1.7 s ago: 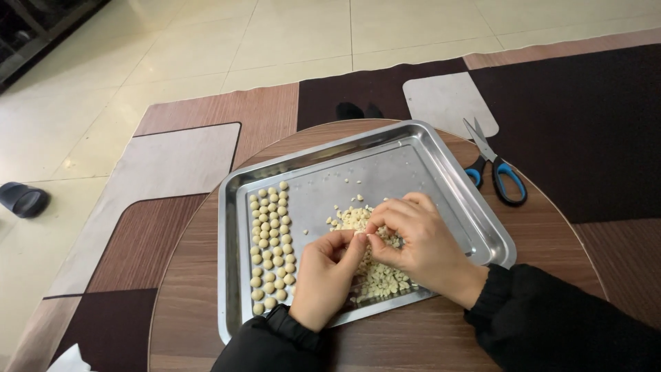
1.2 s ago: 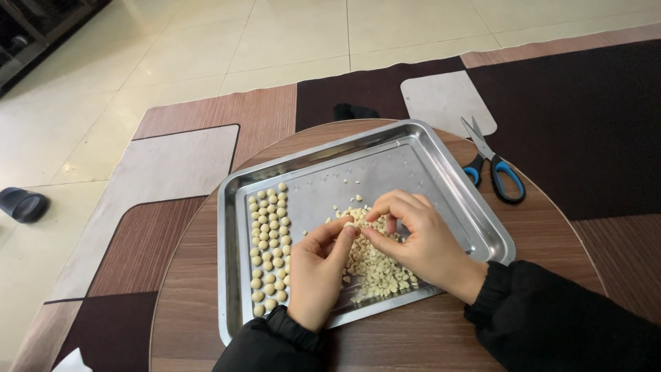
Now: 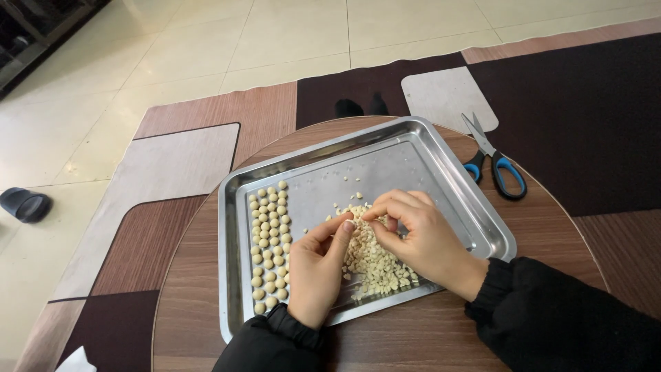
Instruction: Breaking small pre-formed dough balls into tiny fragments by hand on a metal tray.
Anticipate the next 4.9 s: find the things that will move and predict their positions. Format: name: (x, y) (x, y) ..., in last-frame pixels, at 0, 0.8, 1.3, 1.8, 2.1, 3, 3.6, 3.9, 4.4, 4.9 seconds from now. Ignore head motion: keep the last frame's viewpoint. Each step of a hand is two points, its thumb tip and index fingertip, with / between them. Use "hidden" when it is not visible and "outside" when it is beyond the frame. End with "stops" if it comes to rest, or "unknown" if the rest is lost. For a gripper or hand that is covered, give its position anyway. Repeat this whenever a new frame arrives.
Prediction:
left hand: (349, 229)/(353, 220) (356, 233)/(363, 236) (355, 234)/(358, 230) (351, 231)/(356, 229) (354, 233)/(363, 237) (350, 236)/(357, 217) (356, 237)/(361, 229) (353, 235)/(362, 240) stops
right hand: (373, 231)/(365, 227) (366, 240)/(363, 234) (375, 231)/(371, 233) (369, 235)/(362, 225) (365, 239)/(363, 234) (364, 238)/(362, 229) (365, 237)/(362, 234) (365, 242)/(362, 236) (375, 231)/(372, 234) (366, 238)/(357, 230)

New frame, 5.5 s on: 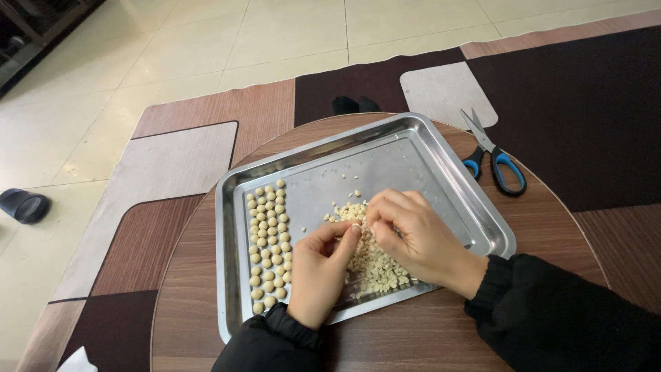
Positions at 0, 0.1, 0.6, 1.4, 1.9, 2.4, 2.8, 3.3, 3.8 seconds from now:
right hand: (377, 225)/(374, 235) (372, 225)/(377, 237) (362, 233)/(356, 225) (361, 235)/(356, 229) (371, 232)/(370, 233) (363, 235)/(363, 223) (363, 240)/(366, 237) (371, 230)/(377, 235) (363, 239)/(357, 234)

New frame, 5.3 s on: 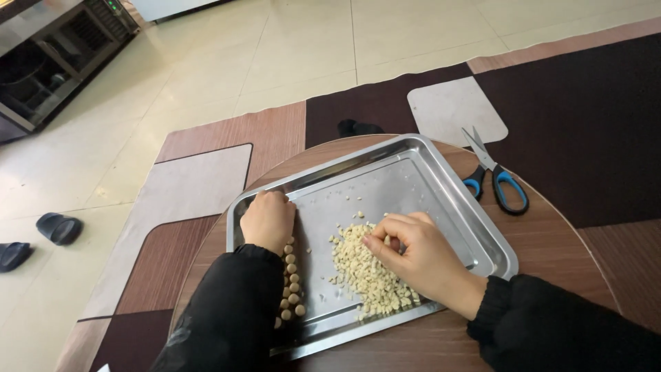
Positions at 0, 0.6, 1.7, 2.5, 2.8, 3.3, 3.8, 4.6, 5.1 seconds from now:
left hand: (289, 206)/(285, 203) (354, 251)/(365, 250) (355, 252)/(363, 243) (355, 252)/(362, 245) (355, 253)/(367, 254) (356, 256)/(364, 252) (357, 252)/(370, 254) (352, 251)/(365, 250) (359, 253)/(372, 255)
right hand: (366, 240)/(372, 250) (367, 256)/(359, 245) (367, 255)/(367, 246) (369, 253)/(373, 254) (368, 256)/(365, 252) (377, 251)/(374, 252) (367, 258)/(363, 248) (373, 254)/(384, 261) (369, 259)/(367, 253)

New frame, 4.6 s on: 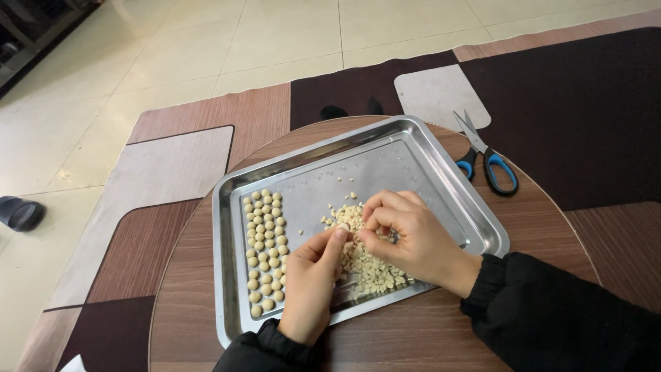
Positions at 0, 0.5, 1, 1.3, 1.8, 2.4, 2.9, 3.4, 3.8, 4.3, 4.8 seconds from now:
small pale dough ball: (343, 228) (351, 233) (354, 241) (344, 227) (351, 234) (350, 234) (348, 232) (356, 243) (345, 230) (354, 241) (350, 231)
left hand: (340, 236)/(352, 235) (347, 237)/(359, 240) (350, 247)/(359, 247) (338, 234)/(352, 237) (345, 238)/(357, 242) (345, 240)/(355, 240) (346, 238)/(354, 240) (348, 247)/(358, 250) (339, 237)/(351, 235) (348, 245)/(358, 248) (344, 239)/(351, 236)
right hand: (362, 238)/(373, 245) (358, 244)/(356, 237) (362, 246)/(365, 246) (364, 238)/(375, 247) (357, 243)/(355, 238) (368, 238)/(367, 237) (359, 241)/(354, 233) (366, 243)/(366, 244) (358, 238)/(375, 244) (360, 246)/(363, 246) (367, 236)/(373, 239)

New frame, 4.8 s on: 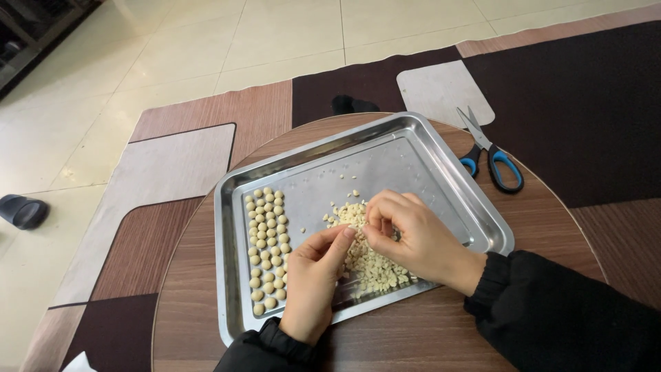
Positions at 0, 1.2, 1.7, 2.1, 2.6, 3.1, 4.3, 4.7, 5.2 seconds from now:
small pale dough ball: (352, 228) (348, 233) (355, 233) (358, 244) (361, 239) hidden hidden hidden hidden
small pale dough ball: (279, 194) (279, 194) (279, 194) (279, 194) (279, 194) hidden (354, 224) (351, 220) (355, 218)
left hand: (347, 236)/(354, 233) (343, 237)/(353, 241) (346, 237)/(356, 239) (351, 248)/(358, 250) (359, 250)/(356, 248) (272, 199)/(269, 194) (357, 228)/(367, 230) (347, 223)/(354, 217) (355, 224)/(365, 223)
right hand: (370, 233)/(375, 236) (375, 233)/(379, 240) (360, 242)/(361, 237) (373, 242)/(372, 247) (364, 235)/(368, 233) (364, 230)/(361, 225) (364, 229)/(357, 229) (368, 227)/(368, 222) (364, 229)/(360, 223)

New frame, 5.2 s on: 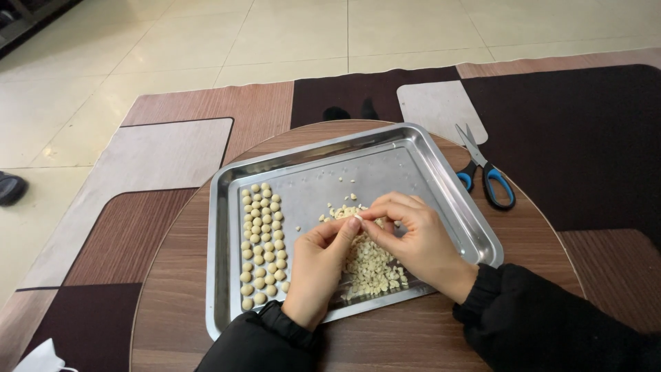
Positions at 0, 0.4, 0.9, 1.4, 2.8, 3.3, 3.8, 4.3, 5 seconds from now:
small pale dough ball: (358, 217) (358, 222) (348, 215) (363, 217) (348, 211) (355, 216) (346, 230) (349, 228) (350, 239)
left hand: (354, 225)/(362, 225) (355, 230)/(362, 229) (345, 224)/(349, 214) (360, 227)/(364, 236) (341, 212)/(346, 210) (354, 220)/(356, 228) (355, 230)/(358, 237) (349, 228)/(358, 228) (361, 238)/(364, 238)
right hand: (363, 230)/(360, 224) (373, 227)/(370, 228) (360, 238)/(362, 231) (385, 225)/(376, 215) (355, 218)/(361, 222) (362, 226)/(357, 224) (361, 237)/(352, 231) (360, 233)/(363, 234) (357, 237)/(357, 235)

